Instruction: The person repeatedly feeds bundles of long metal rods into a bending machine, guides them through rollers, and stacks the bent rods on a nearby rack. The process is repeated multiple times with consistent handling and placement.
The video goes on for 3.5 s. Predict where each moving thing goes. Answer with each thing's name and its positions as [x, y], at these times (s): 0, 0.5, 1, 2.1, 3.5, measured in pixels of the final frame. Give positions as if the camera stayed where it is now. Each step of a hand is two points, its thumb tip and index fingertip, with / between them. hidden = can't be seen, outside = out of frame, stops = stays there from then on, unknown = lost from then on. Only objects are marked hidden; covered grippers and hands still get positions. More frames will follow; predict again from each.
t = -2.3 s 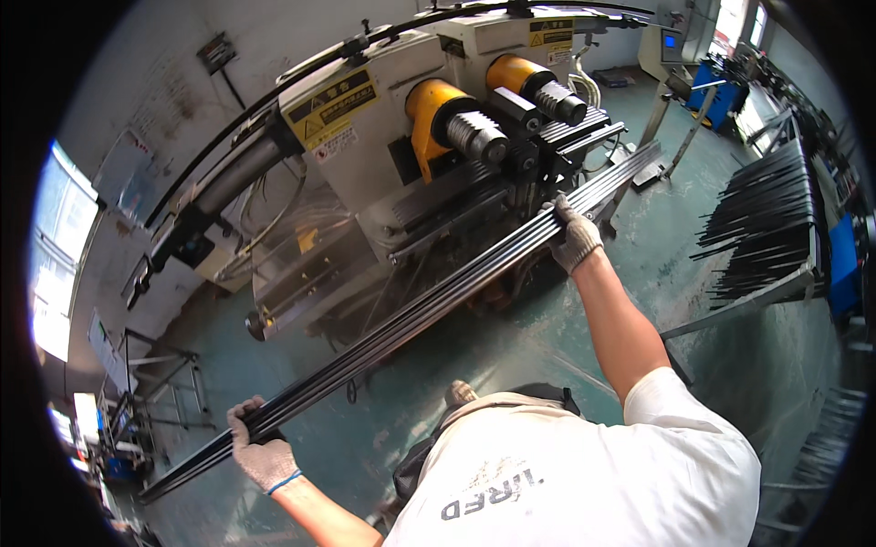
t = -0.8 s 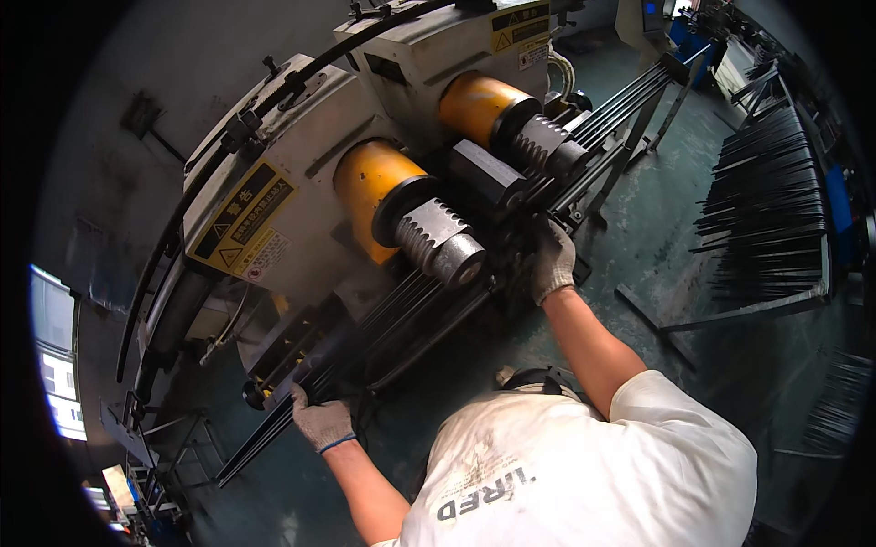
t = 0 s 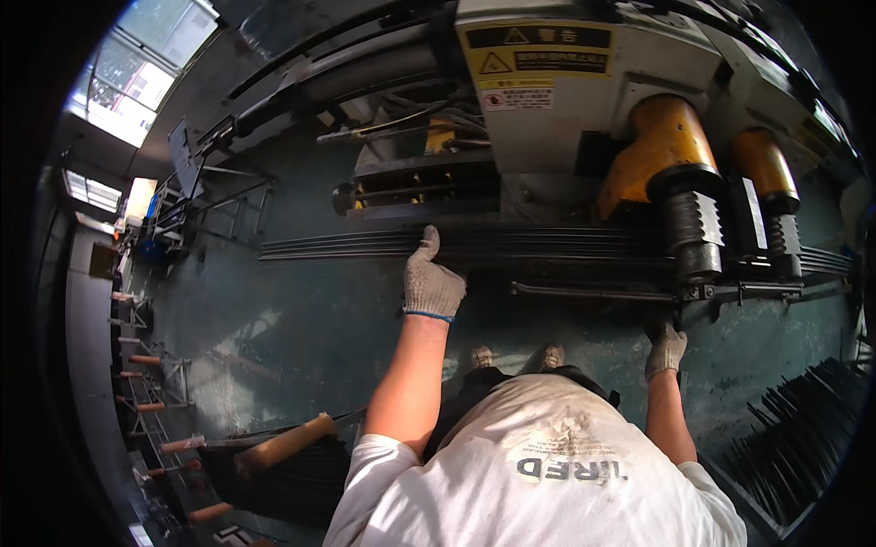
bundle of long metal rods: [575, 245] [513, 232] [568, 239] [573, 280] [679, 232]
left hand: [427, 229]/[441, 222] [262, 251]/[274, 242] [260, 248]/[277, 238] [449, 303]/[450, 288] [299, 80]/[312, 74]
right hand: [668, 312]/[664, 312] [639, 356]/[637, 356] [609, 371]/[606, 375] [633, 325]/[632, 326] [742, 215]/[731, 207]

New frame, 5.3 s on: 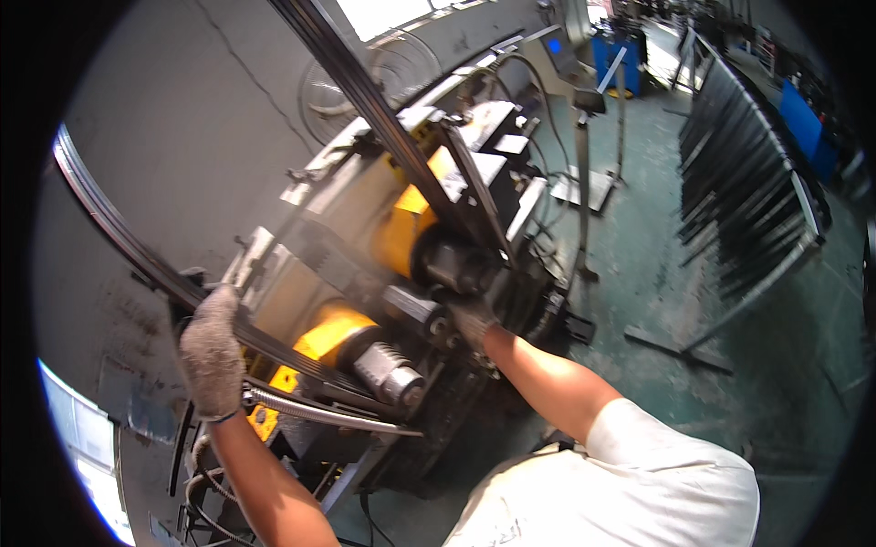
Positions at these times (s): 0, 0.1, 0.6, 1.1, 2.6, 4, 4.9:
bundle of long metal rods: [441, 342] [439, 350] [436, 338] [428, 355] [487, 405] hidden hidden
left hand: [215, 305]/[221, 300] [218, 299]/[210, 287] [192, 268]/[176, 268] [209, 321]/[202, 308] outside unknown
right hand: [429, 295]/[430, 291] [430, 294]/[429, 291] [433, 294]/[433, 286] [440, 308]/[437, 303] [494, 341]/[483, 340] unknown

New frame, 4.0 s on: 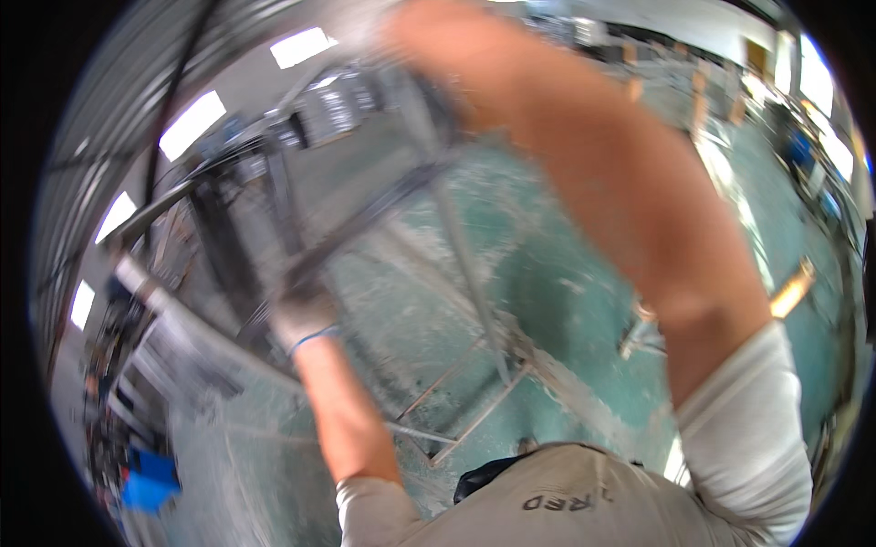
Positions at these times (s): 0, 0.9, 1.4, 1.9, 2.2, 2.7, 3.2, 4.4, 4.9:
bundle of long metal rods: hidden hidden hidden [705, 257] [709, 252] [707, 254] [717, 294] hidden hidden
left hand: [288, 274]/[293, 262] [620, 225]/[614, 229] [697, 215]/[691, 217] [695, 214]/[691, 218] [697, 216]/[693, 218] [721, 285]/[723, 283] [718, 283]/[720, 293] unknown
right hand: [369, 70]/[388, 42] [694, 334]/[718, 331] [693, 314]/[707, 316] [703, 317]/[705, 323] [706, 306]/[709, 317] [713, 321]/[712, 338] [692, 475]/[692, 485] unknown

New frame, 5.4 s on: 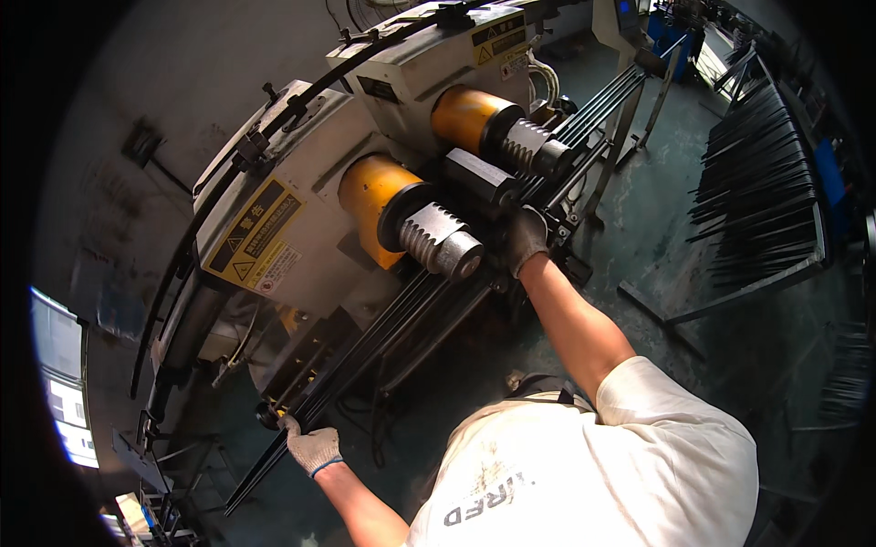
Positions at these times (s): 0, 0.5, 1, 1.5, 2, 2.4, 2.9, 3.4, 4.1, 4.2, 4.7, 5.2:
bundle of long metal rods: [427, 290] [427, 295] [425, 304] [386, 338] [368, 358] [374, 349] [431, 319] [431, 319] [431, 319] [431, 319] [416, 291] [474, 247]
left hand: [282, 414]/[295, 405] [301, 395]/[311, 385] [306, 392]/[316, 379] [277, 444]/[281, 433] [236, 493]/[239, 481] [241, 491]/[242, 480] [277, 505]/[280, 488] [384, 434]/[378, 421] [323, 422]/[331, 400] [303, 433]/[308, 411] [266, 437]/[270, 421] [151, 354]/[151, 332]
right hand: [494, 208]/[490, 213] [510, 219]/[506, 220] [549, 263]/[550, 266] [546, 304]/[544, 300] [547, 349]/[547, 352] [546, 356]/[545, 360] [546, 361]/[550, 368] [542, 303]/[542, 300] [538, 240]/[536, 231] [526, 219]/[524, 212] [503, 197]/[495, 201] [500, 174]/[489, 187]

